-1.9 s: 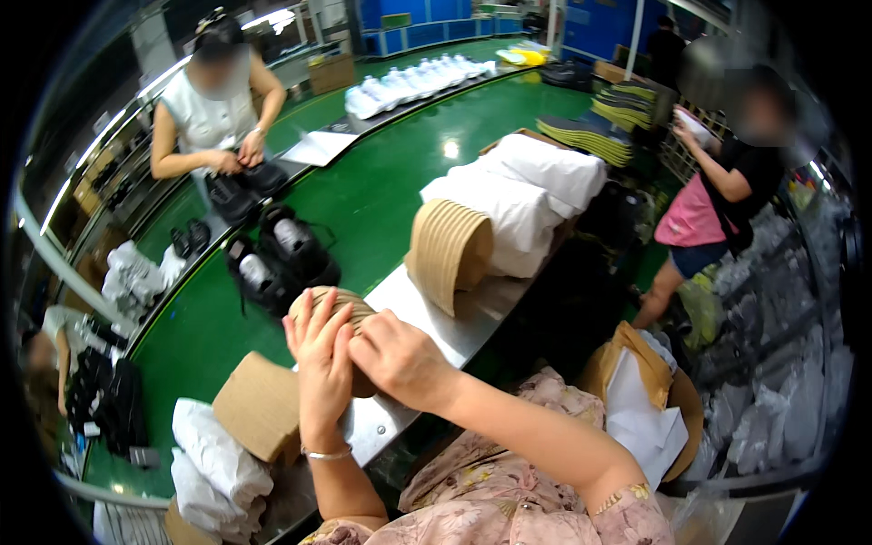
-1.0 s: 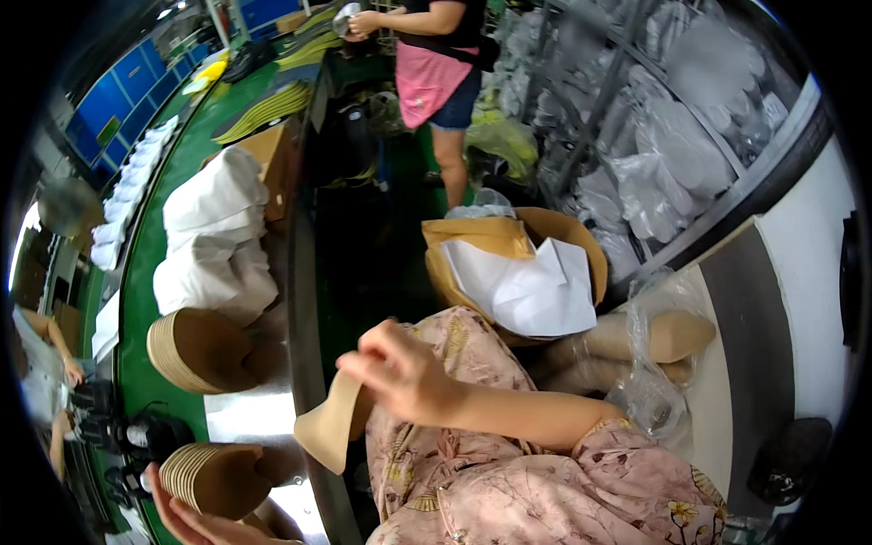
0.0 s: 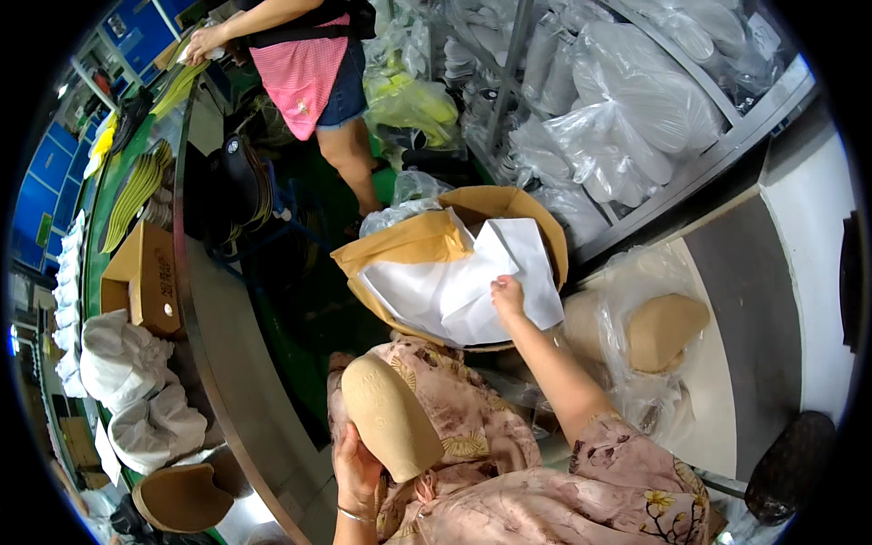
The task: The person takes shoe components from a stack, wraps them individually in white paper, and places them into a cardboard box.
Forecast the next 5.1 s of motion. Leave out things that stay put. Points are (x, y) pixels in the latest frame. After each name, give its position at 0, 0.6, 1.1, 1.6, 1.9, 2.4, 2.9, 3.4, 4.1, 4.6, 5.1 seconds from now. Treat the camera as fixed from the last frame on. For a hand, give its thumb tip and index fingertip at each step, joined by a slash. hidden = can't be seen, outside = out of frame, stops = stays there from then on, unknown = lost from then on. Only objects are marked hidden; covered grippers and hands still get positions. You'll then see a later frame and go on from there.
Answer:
tan molded cardboard shoe insert: (390, 417) (396, 402) (405, 402) (408, 396) (415, 386) (400, 384) (403, 405) (327, 392) hidden hidden hidden
white wrapping paper sheet: (504, 277) (499, 270) (490, 273) (486, 275) (490, 272) (482, 263) (466, 279) (400, 309) (337, 440) (378, 426) (393, 438)
left hand: (350, 423)/(365, 409) (357, 405)/(370, 400) (367, 405)/(373, 401) (371, 397)/(378, 392) (381, 384)/(385, 387) (367, 382)/(372, 387) (373, 400)/(379, 407) (304, 407)/(313, 409) (342, 415)/(344, 402) (342, 417)/(351, 397) (346, 420)/(352, 395)
right hand: (490, 283)/(495, 279) (474, 271)/(477, 274) (455, 270)/(457, 277) (476, 267)/(477, 263) (456, 263)/(455, 262) (495, 251)/(493, 245) (493, 270)/(487, 263) (415, 356)/(408, 350) (358, 450)/(348, 431) (364, 409)/(321, 375) (381, 421)/(334, 361)

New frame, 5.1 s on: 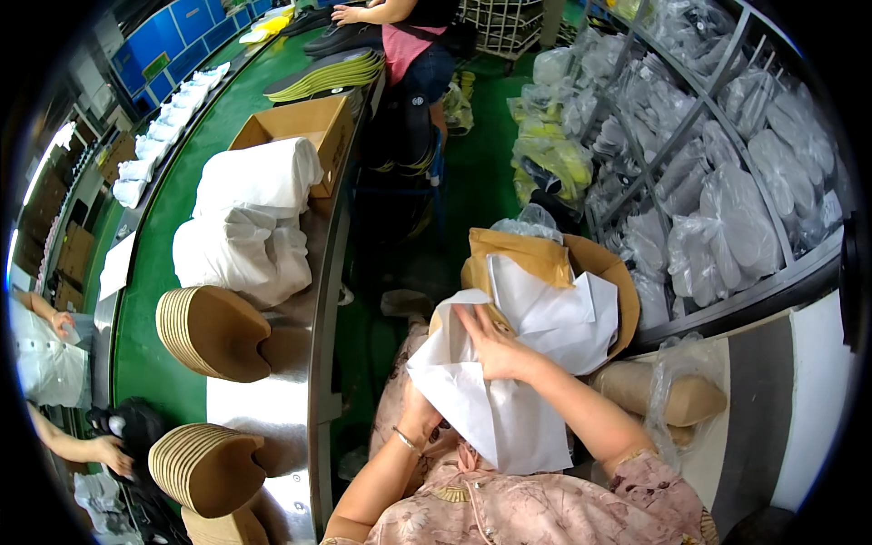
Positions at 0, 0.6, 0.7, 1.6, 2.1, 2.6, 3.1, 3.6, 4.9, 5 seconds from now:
white wrapping paper sheet: (482, 387) (501, 403) (502, 403) (513, 410) (514, 407) (515, 379) (491, 360) (465, 362) (441, 307) (438, 304)
left hand: (431, 359)/(443, 344) (486, 355)/(464, 339) (495, 344)/(475, 333) (493, 416)/(493, 399) (500, 406)/(477, 401) (500, 360)/(493, 347) (443, 337)/(477, 325) (440, 367)/(461, 337) (408, 301)/(432, 278) (409, 302)/(434, 280)
right hand: (464, 374)/(459, 303) (504, 397)/(494, 351) (506, 394)/(494, 350) (494, 403)/(504, 348) (493, 402)/(504, 348) (547, 328)/(536, 318) (525, 300)/(501, 301) (476, 295)/(465, 293) (497, 371)/(493, 347) (482, 364)/(474, 340)

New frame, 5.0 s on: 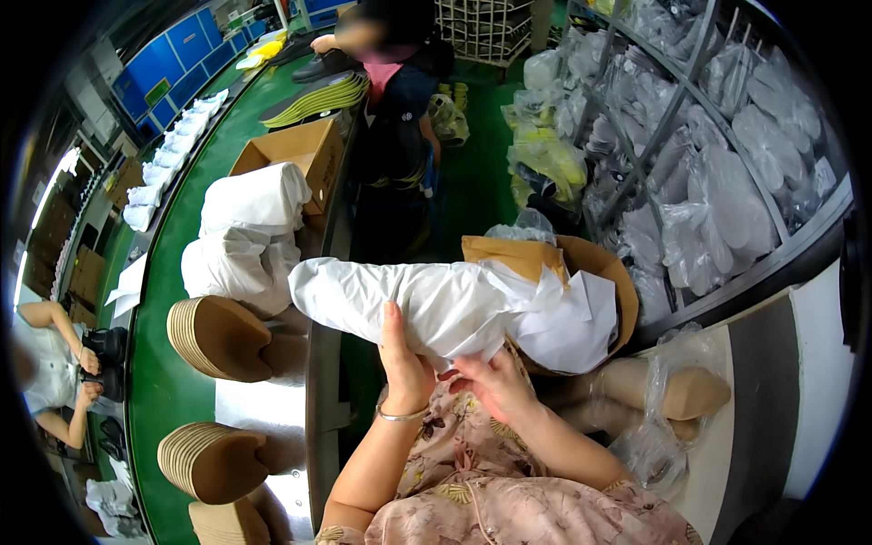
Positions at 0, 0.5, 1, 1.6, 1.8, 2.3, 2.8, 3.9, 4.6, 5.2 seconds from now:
white wrapping paper sheet: (416, 308) (419, 319) (395, 311) (392, 307) (389, 308) (387, 315) (364, 318) (369, 317) (324, 329) (300, 295)
left hand: (385, 306)/(412, 286) (363, 311)/(393, 288) (387, 326)/(403, 303) (380, 325)/(406, 289) (377, 332)/(408, 291) (365, 341)/(402, 301) (337, 338)/(379, 297) (370, 355)/(385, 307) (268, 359)/(302, 287) (244, 303)/(260, 273)
right hand: (460, 363)/(455, 341) (512, 353)/(506, 345) (468, 360)/(466, 326) (498, 343)/(486, 318) (478, 339)/(464, 314) (475, 349)/(450, 319) (458, 358)/(447, 340) (475, 372)/(469, 306) (390, 390)/(413, 305) (360, 339)/(386, 266)

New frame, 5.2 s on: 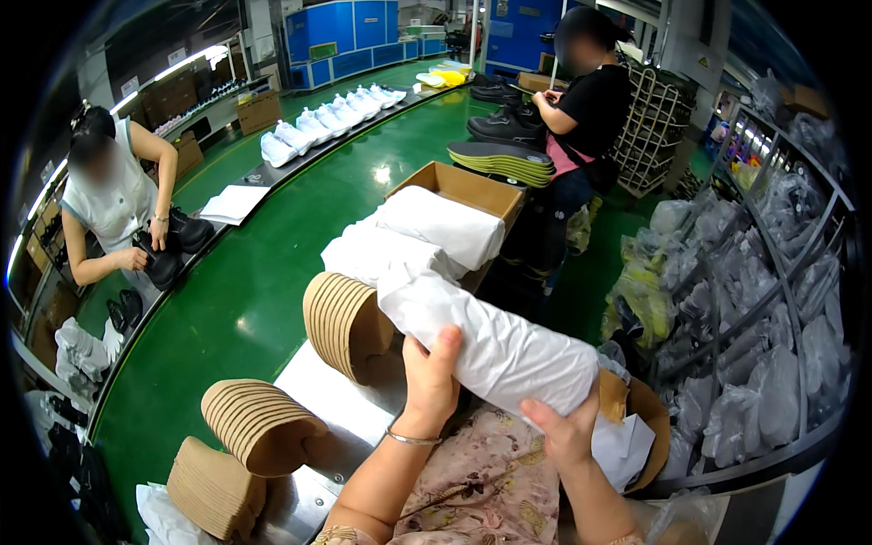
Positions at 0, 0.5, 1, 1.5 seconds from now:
white wrapping paper sheet: (488, 343) (478, 292) (418, 223) (396, 254)
left hand: (445, 325)/(445, 300) (378, 242)/(370, 224) (349, 198)/(326, 194) (372, 250)/(358, 266)
right hand: (528, 403)/(559, 353) (509, 370)/(574, 295) (437, 259)/(480, 206) (404, 283)/(444, 233)

